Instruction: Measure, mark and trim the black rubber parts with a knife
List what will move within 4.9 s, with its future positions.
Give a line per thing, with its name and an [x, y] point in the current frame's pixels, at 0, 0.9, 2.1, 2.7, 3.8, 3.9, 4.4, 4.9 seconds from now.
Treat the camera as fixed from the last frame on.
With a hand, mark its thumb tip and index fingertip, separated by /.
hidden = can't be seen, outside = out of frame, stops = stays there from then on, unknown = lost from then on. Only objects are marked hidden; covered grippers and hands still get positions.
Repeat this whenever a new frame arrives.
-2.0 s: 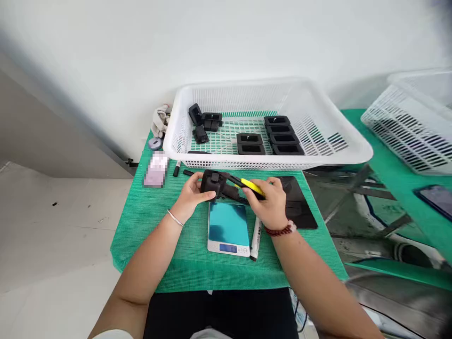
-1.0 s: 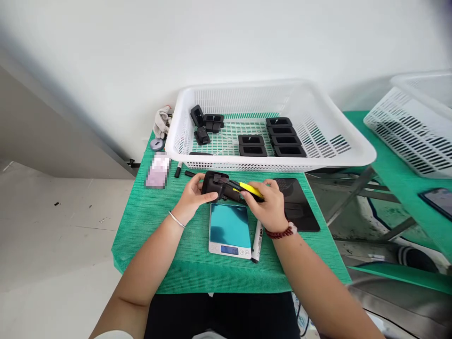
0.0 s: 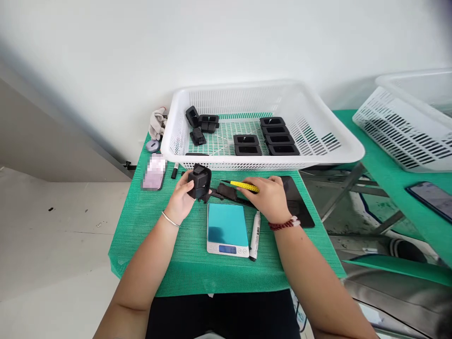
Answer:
black rectangular rubber part: [200, 182] [187, 181] [201, 187] [199, 187] [208, 185] [208, 185] [205, 184] [204, 178]
black caliper: [238, 200] [235, 196] [227, 197] [230, 192] [224, 200] [224, 200] [223, 200] [222, 196]
left hand: [194, 181]/[197, 174] [180, 168]/[199, 176] [196, 175]/[203, 175] [184, 170]/[201, 173] [198, 180]/[209, 171] [198, 180]/[209, 171] [204, 185]/[210, 176] [189, 170]/[198, 166]
right hand: [240, 187]/[244, 183] [239, 197]/[240, 195] [230, 204]/[242, 194] [235, 197]/[241, 199] [228, 205]/[241, 206] [228, 205]/[241, 206] [228, 206]/[240, 205] [230, 203]/[234, 193]

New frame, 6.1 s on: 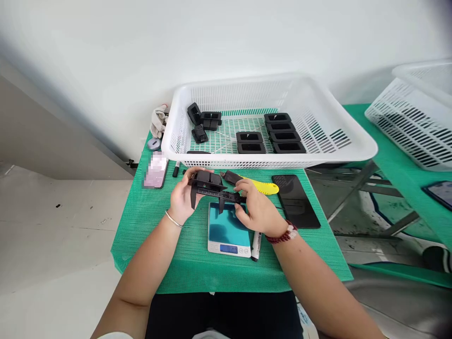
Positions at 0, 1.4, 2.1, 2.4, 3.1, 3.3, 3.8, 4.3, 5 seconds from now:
black rectangular rubber part: [208, 180] [202, 178] [203, 180] [205, 181] [206, 181] [206, 181] [207, 182] [197, 181] [208, 185]
black caliper: [221, 195] [235, 177] [234, 177] [234, 177] [240, 178] [240, 178] [242, 179] [239, 179] [251, 175]
left hand: [189, 174]/[202, 170] [188, 174]/[198, 167] [186, 189]/[201, 168] [192, 189]/[201, 168] [193, 183]/[202, 171] [193, 182]/[202, 171] [194, 179]/[205, 172] [176, 168]/[210, 181] [185, 176]/[215, 179]
right hand: [237, 204]/[234, 190] [243, 186]/[253, 186] [242, 188]/[251, 185] [242, 188]/[250, 185] [245, 187]/[250, 185] [245, 187]/[253, 190] [246, 186]/[257, 190] [244, 187]/[250, 183] [252, 184]/[260, 188]

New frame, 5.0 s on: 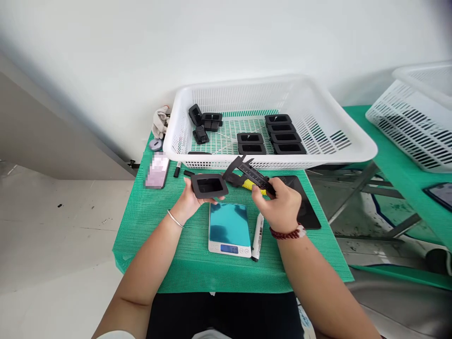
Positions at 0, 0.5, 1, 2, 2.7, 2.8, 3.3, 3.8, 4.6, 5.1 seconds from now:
black rectangular rubber part: [209, 186] [218, 192] [220, 193] [222, 199] [225, 196] [222, 194] [186, 181] [193, 182] [193, 182] [206, 187]
black caliper: [252, 175] [240, 177] [240, 179] [238, 186] [242, 181] [255, 174] [226, 185] [226, 191] [256, 202] [256, 202]
left hand: [186, 176]/[216, 180] [205, 204]/[208, 188] [216, 209]/[215, 184] [206, 193]/[228, 200] [217, 199]/[226, 188] [214, 196]/[220, 188] [165, 170]/[184, 166] [175, 170]/[195, 170] [176, 170]/[195, 170] [191, 175]/[207, 177]
right hand: [253, 185]/[261, 188] [246, 187]/[251, 185] [245, 187]/[252, 188] [239, 195]/[249, 193] [243, 190]/[256, 192] [254, 185]/[263, 187] [232, 191]/[234, 186] [233, 189]/[228, 187] [252, 178]/[251, 181] [239, 180]/[235, 179]

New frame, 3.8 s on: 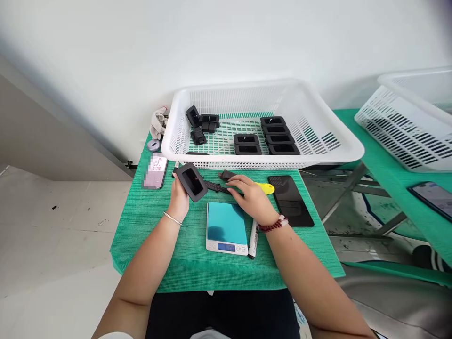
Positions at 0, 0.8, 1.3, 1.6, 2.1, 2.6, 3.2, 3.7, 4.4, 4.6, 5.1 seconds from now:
black rectangular rubber part: [191, 182] [191, 182] [204, 187] [207, 187] [205, 185] [201, 187] [205, 191] stops
black caliper: [223, 190] [253, 200] stops
small dark sandpaper piece: [229, 175] [229, 175] [229, 177] [235, 182] [216, 183] [215, 187] [214, 190] [213, 188] [218, 183] stops
left hand: [174, 170]/[193, 170] [175, 170]/[193, 170] [189, 175]/[204, 177] [206, 184]/[215, 184] [207, 188]/[205, 175] [195, 178]/[199, 181] [208, 187]/[202, 186] [205, 185]/[201, 186] [214, 188]/[204, 184] stops
right hand: [231, 188]/[226, 187] [249, 178]/[248, 180] [236, 180]/[232, 179] [243, 177]/[241, 177] [221, 182]/[225, 187] [228, 181]/[224, 187] [215, 190]/[217, 200] [215, 191]/[213, 196] [220, 185]/[220, 195] [218, 186]/[218, 195] [220, 185]/[224, 199]

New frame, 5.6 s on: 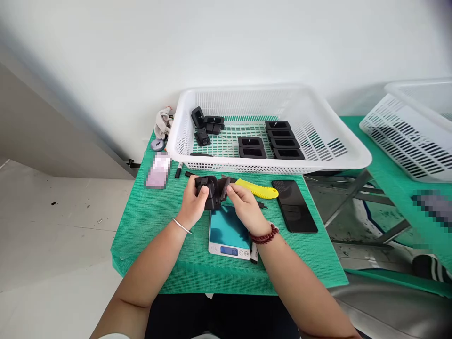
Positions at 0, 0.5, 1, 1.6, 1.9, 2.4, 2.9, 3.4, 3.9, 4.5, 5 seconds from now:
small dark sandpaper piece: [224, 186] [225, 186] [230, 184] [228, 187] [227, 191] [232, 184] [222, 191] [221, 191] [221, 197] [226, 188] [224, 189]
left hand: [206, 185]/[203, 187] [226, 202]/[206, 185] [228, 206]/[210, 182] [223, 202]/[220, 179] [218, 195]/[220, 183] [209, 186]/[213, 177] [211, 186]/[213, 177] [213, 188]/[216, 178] [214, 191]/[218, 185] [211, 186]/[214, 179] [210, 185]/[214, 179]
right hand: [226, 186]/[223, 197] [224, 189]/[224, 198] [231, 186]/[223, 185] [226, 191]/[223, 194] [225, 193]/[223, 199] [238, 180]/[234, 192] [226, 191]/[219, 193] [226, 190]/[220, 185] [222, 196]/[221, 197] [230, 187]/[227, 188] [226, 189]/[220, 189]

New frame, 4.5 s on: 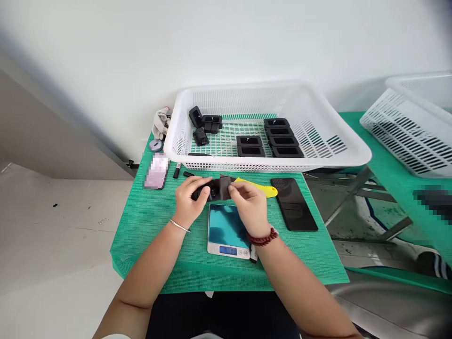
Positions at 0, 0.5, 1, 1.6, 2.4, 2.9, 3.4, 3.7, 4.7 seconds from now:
small dark sandpaper piece: [225, 187] [222, 189] [218, 195] [222, 187] [214, 195] [220, 187] [225, 185] stops
left hand: [209, 186]/[212, 179] [208, 185]/[212, 179] [213, 190]/[215, 184] [207, 186]/[208, 182] [224, 209]/[199, 180] [215, 198]/[197, 177] [221, 196]/[212, 187] stops
right hand: [229, 187]/[226, 188] [224, 188]/[218, 189] [219, 195]/[218, 195] [228, 184]/[224, 186] [218, 198]/[215, 197] [222, 188]/[221, 189] [225, 186]/[223, 187] [227, 183]/[228, 186] [225, 185]/[223, 186]

